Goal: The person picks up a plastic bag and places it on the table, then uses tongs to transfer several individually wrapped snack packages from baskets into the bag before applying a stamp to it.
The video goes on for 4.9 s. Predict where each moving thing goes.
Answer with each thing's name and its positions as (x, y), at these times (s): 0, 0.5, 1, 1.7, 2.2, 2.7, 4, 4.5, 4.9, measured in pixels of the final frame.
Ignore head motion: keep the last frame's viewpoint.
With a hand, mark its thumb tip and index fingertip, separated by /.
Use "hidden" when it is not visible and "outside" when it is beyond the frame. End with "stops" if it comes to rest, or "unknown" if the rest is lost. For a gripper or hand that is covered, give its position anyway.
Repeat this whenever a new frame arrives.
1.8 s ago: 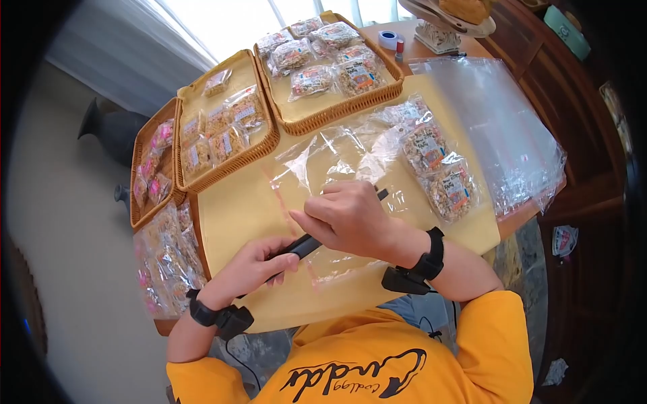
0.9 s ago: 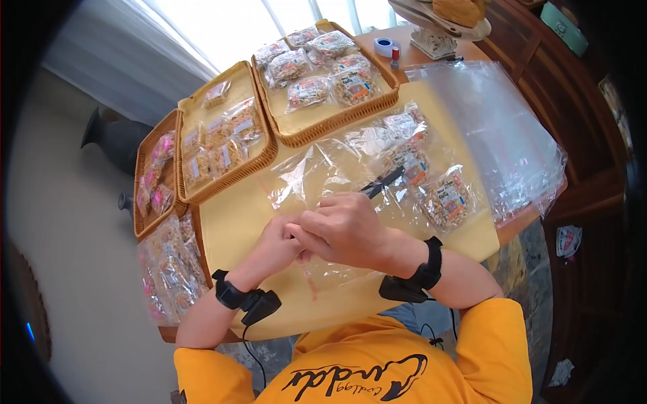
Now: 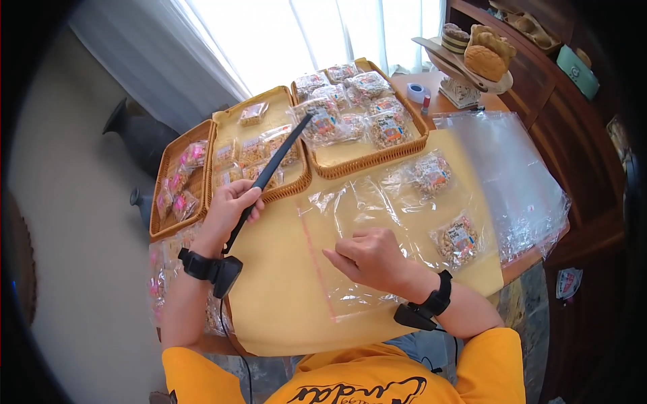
black tongs: (271, 172) (259, 171) (296, 158) (299, 153) (242, 212) (329, 275) (216, 275) (242, 137) (254, 135)
large clear plastic bag: (392, 224) (393, 222) (394, 221) (395, 223) (399, 219) (409, 222) (405, 233) (405, 228) (411, 222)
snack packet with orange and blue label: (322, 121) (338, 139) (348, 137) stops
snack packet with orange and blue label: (457, 241) (457, 241) (457, 241) (457, 241) (457, 241) (457, 241) (277, 232) (297, 97) (325, 110)
left hand: (255, 188)/(260, 191) (248, 189)/(252, 191) (279, 173)/(279, 177) (287, 167)/(286, 170) (219, 230)/(225, 231) (324, 275)/(325, 281) (197, 297)/(204, 298) (227, 152)/(231, 154) (241, 147)/(242, 153)

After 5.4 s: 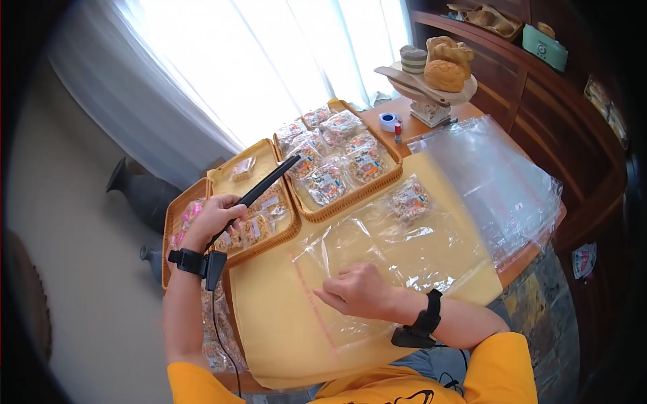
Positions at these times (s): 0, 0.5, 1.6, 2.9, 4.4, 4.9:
black tongs: (255, 194) (317, 229) (353, 256) (354, 268) (300, 168) (213, 192)
snack packet with orange and blue label: (409, 201) (409, 201) (409, 201) (410, 223) (344, 135) (345, 138)
left hand: (246, 209)/(247, 212) (302, 239)/(302, 242) (330, 276)/(339, 273) (342, 279)/(349, 274) (288, 175)/(291, 171) (215, 205)/(215, 203)
right hand: (318, 293)/(338, 296) (318, 294)/(340, 297) (318, 291)/(342, 297) (311, 327)/(335, 325) (329, 306)/(320, 272) unknown

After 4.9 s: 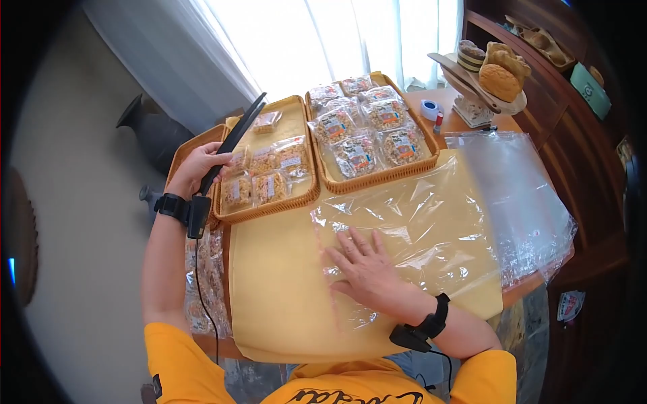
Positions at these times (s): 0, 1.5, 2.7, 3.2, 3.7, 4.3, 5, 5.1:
black tongs: (231, 140) (241, 172) stops
large clear plastic bag: (406, 240) (406, 240) (405, 258) (424, 258) (422, 261) (416, 243) (507, 230) (523, 234)
left hand: (231, 154)/(231, 152) (353, 287)/(341, 225) unknown

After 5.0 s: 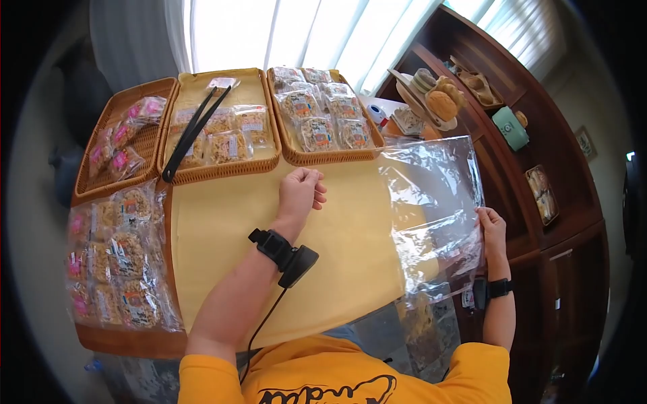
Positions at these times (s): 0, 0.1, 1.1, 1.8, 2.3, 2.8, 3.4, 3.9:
large clear plastic bag: (433, 214) (445, 219) (440, 196) (440, 193) (435, 196) (438, 195) (443, 193) (442, 190)
left hand: (315, 170)/(322, 178) (319, 172)/(325, 181) (330, 184)/(331, 191) (330, 185)/(331, 191) (329, 185)/(330, 191) (436, 185)/(413, 189) (441, 192)/(416, 183) (342, 153)/(338, 161)
right hand: (480, 208)/(476, 212) (485, 208)/(481, 211) (447, 186)/(460, 168) (423, 205)/(438, 181) (448, 181)/(457, 175) (468, 190)/(470, 190) (470, 186)/(472, 187) (375, 183)/(379, 186)

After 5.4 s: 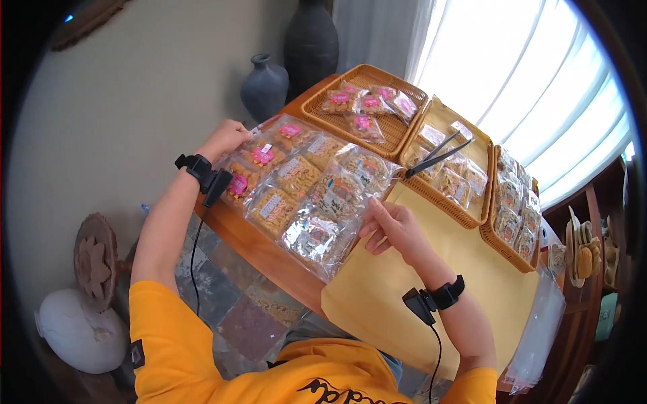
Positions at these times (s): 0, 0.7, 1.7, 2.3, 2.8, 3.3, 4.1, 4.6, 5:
black tongs: (438, 157) (438, 157) (438, 157) (447, 149) (444, 140) (445, 252) (426, 278) (414, 280) (357, 165)
clear bag of assorted snacks: (303, 190) (309, 192) (492, 303) stops
snack packet with pink label: (264, 155) (268, 150) (478, 290) (489, 297) (489, 297) (489, 297) (489, 297) (478, 299) (454, 173)
snack packet with pink label: (291, 132) (296, 130) (481, 258) (485, 266) stops
snack packet with pink label: (238, 183) (243, 187) (468, 321) (482, 327) stops
left hand: (250, 134)/(246, 142) (245, 117)/(242, 123) (458, 271)/(452, 275) (464, 176)/(454, 162) (451, 158)/(441, 151) (456, 262)/(450, 255) (440, 286)/(426, 278) (424, 287)/(410, 291) (379, 175)/(369, 189)
right hand: (371, 202)/(365, 222) (377, 209)/(376, 227) (526, 312)/(522, 318) (511, 294)/(525, 283) (471, 294)/(487, 273) (487, 290)/(489, 288) (494, 285)/(493, 289) stops

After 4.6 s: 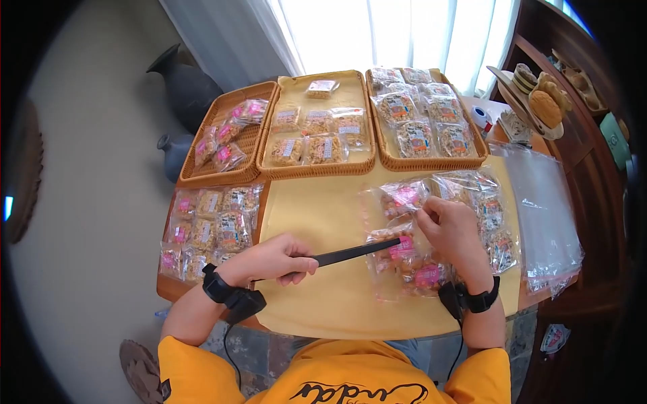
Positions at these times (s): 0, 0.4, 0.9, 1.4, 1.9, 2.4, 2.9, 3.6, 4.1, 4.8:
black tongs: (334, 258) (217, 199) (188, 152) (317, 236) (321, 230) (329, 238) (202, 182) (309, 272) (368, 277) (212, 183)
snack packet with pink label: (396, 245) (274, 150) (232, 143) (238, 145) stops
snack packet with pink label: (402, 199) (402, 199) (402, 199) (402, 199) (402, 199) (383, 205) (242, 118) (250, 112) stops
snack packet with pink label: (427, 276) (427, 276) (427, 276) (427, 276) (427, 276) (427, 276) (427, 276) (427, 276) (428, 272) (221, 133)
left hand: (318, 267)/(311, 276) (208, 206)/(211, 220) (183, 171)/(186, 181) (301, 248)/(308, 245) (313, 235)/(312, 242) (318, 242)/(319, 254) (194, 184)/(205, 193) (287, 284)/(298, 280) (356, 283)/(352, 284) (204, 184)/(213, 193)

